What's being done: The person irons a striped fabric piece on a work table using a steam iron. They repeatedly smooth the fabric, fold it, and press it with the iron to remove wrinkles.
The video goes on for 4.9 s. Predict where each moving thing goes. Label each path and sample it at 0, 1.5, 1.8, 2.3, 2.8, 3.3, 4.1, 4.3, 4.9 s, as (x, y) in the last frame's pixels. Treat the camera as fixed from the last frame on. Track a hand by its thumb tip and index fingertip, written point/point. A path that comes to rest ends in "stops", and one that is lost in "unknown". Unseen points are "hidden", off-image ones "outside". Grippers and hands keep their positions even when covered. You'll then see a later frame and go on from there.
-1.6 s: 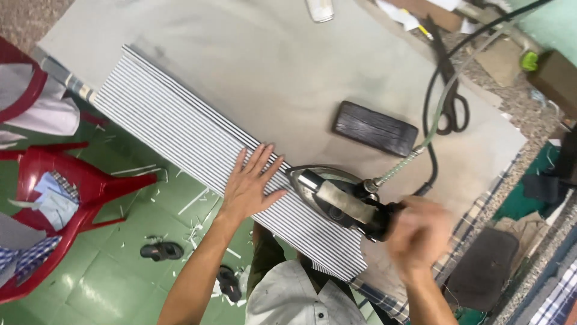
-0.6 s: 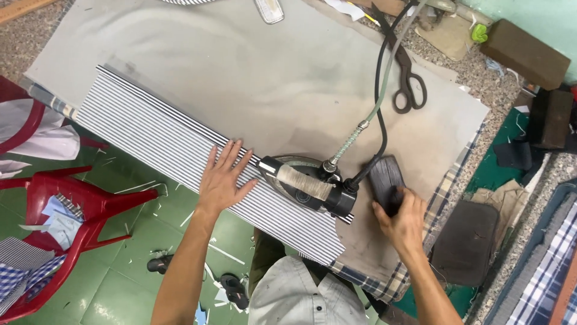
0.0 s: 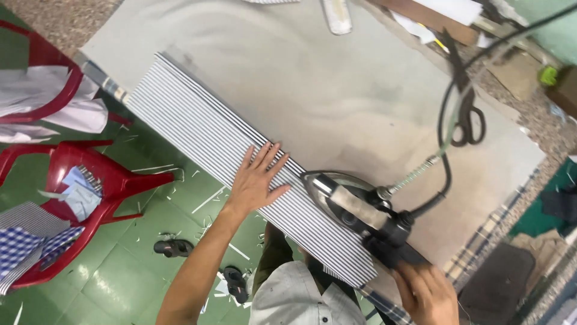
black and steel steam iron: (353, 208) (330, 184) (331, 185) (331, 189) (328, 193) (331, 188) (334, 186) (326, 192) (332, 195)
left hand: (292, 187)/(290, 154) (281, 176)/(277, 142) (280, 176)/(269, 136) (272, 170)/(267, 136) (268, 170)/(265, 139) (269, 170)/(264, 136) (267, 168)/(261, 135) (268, 170)/(263, 138) (272, 168)/(267, 137)
right hand: (392, 274)/(400, 263) (314, 189)/(324, 171) (309, 187)/(320, 171) (317, 191)/(324, 179) (317, 189)/(323, 177) (321, 185)/(324, 176) (316, 183)/(322, 175) (323, 184)/(323, 171) (312, 191)/(321, 175)

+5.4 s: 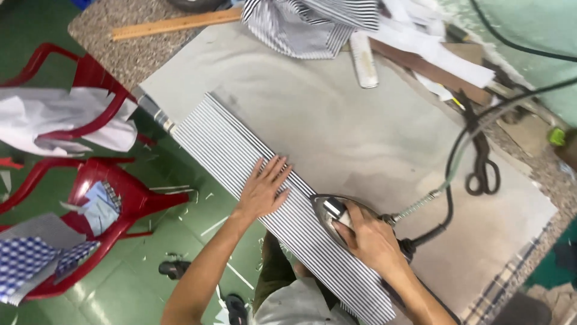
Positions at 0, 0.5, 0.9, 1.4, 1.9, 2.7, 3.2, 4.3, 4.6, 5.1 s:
black and steel steam iron: (356, 227) (356, 225) (355, 225) (353, 226) (351, 223) (332, 198) stops
dark rectangular pressing block: hidden hidden hidden hidden hidden (416, 293) (380, 271) (360, 251) stops
left hand: (292, 191)/(293, 166) (284, 183)/(285, 157) (284, 183)/(286, 155) (288, 201)/(289, 174) (287, 199)/(288, 173) (288, 198)/(278, 165) (289, 196)/(280, 165) (274, 188)/(276, 164) stops
right hand: (337, 225)/(346, 203) (338, 227)/(349, 203) (339, 227)/(351, 203) (337, 226)/(350, 203) (332, 220)/(348, 202) (389, 254)/(404, 236) (374, 286)/(384, 260) (343, 225)/(341, 200) (311, 195)/(318, 169) (307, 195)/(321, 172)

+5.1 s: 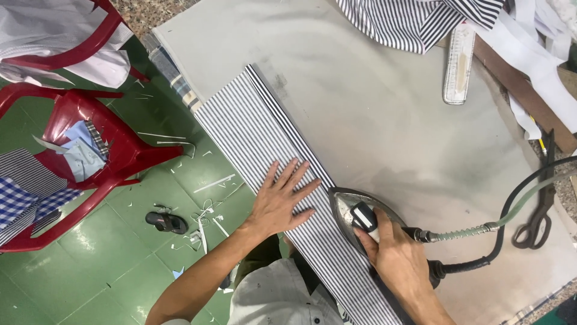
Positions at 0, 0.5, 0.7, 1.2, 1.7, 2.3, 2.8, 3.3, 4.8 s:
black and steel steam iron: (379, 233) (361, 207) (361, 207) (347, 184) (337, 166) (336, 169) (347, 185) (348, 184) (317, 140)
left hand: (317, 212)/(322, 180) (302, 184)/(305, 151) (298, 180)/(301, 147) (293, 173)/(285, 132) (188, 92)/(182, 74) (261, 158)/(261, 128) (273, 156)/(280, 120) (273, 152)/(281, 118) (261, 128)/(266, 94)
right hand: (357, 233)/(379, 210) (339, 203)/(363, 182) (342, 207)/(361, 182) (325, 179)/(352, 168) (318, 167)/(339, 145) (337, 208)/(350, 177) (329, 187)/(346, 157) (331, 188)/(349, 162) (301, 140)/(322, 116)

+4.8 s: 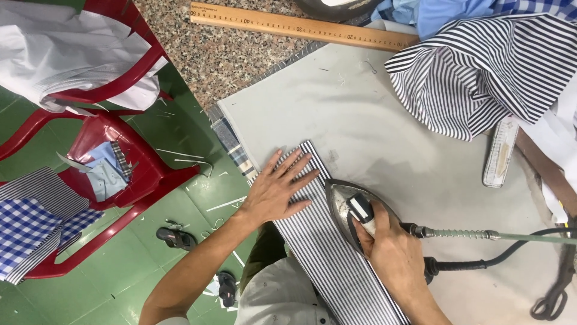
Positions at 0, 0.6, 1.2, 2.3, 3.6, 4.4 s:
black and steel steam iron: (371, 226) (363, 207) (364, 207) (347, 174) (332, 154) (436, 258)
dark rectangular pressing block: outside outside outside outside (351, 244) (327, 169)
left hand: (315, 204)/(320, 170) (311, 194)/(316, 161) (311, 193)/(315, 160) (341, 241)/(344, 224) (364, 252)/(362, 269) (300, 182)/(331, 167)
right hand: (355, 224)/(377, 202) (345, 207)/(368, 183) (346, 208)/(367, 183) (327, 166)/(352, 157) (304, 131)/(331, 130) (409, 231)/(423, 225)

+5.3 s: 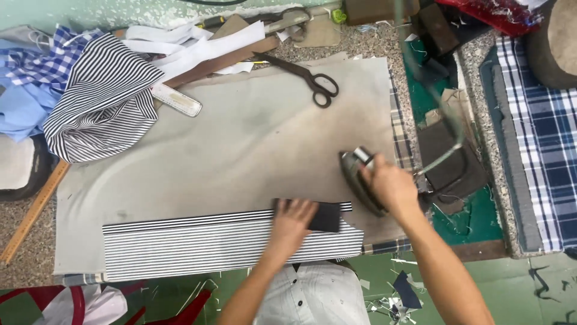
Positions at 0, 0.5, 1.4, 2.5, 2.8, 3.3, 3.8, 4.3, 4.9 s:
black and steel steam iron: (373, 183) (377, 159) (376, 162) (380, 146) stops
dark rectangular pressing block: (307, 215) (258, 215) (72, 191) stops
black and white striped shirt panel: (234, 243) (234, 243) (234, 243) (223, 258) (209, 185) (212, 159) (246, 188) (225, 194) (225, 194)
left hand: (310, 232)/(315, 206) (257, 230)/(265, 205) (148, 225)/(140, 213) (84, 265)/(88, 258) (12, 163)/(9, 160) (92, 235)/(74, 221) (145, 260)/(132, 245) (170, 247)/(145, 232) (227, 231)/(210, 207)
right hand: (357, 172)/(375, 173) (361, 141)/(381, 127) (379, 153)/(391, 134) (324, 240)/(327, 240) (359, 138)/(346, 136) (328, 197)/(329, 192) (330, 240)/(339, 221) (286, 240)/(288, 222) (399, 227)/(410, 217)

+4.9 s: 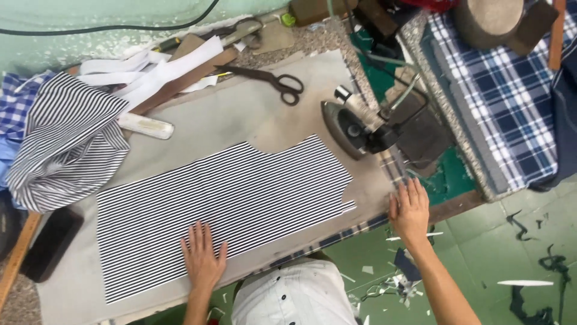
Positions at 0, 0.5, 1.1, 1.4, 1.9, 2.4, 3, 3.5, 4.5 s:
black and steel steam iron: (355, 126) (350, 125) (310, 171) (200, 237) (120, 202) (222, 184) (334, 160) (245, 216) (165, 235)
left hand: (228, 242)/(205, 223) (258, 229)/(234, 210) (218, 230)/(195, 215) (124, 257)/(99, 250) (114, 262)/(92, 255) (172, 216)/(153, 199) (175, 215)/(155, 198) (158, 266)/(135, 256) (102, 304)/(92, 306)
right hand: (390, 195)/(396, 183) (371, 125)/(369, 116) (297, 169)/(318, 158) (178, 242)/(195, 227) (86, 204)/(113, 190) (202, 167)/(224, 167) (320, 141)/(341, 138) (231, 225)/(243, 210) (135, 235)/(159, 224)

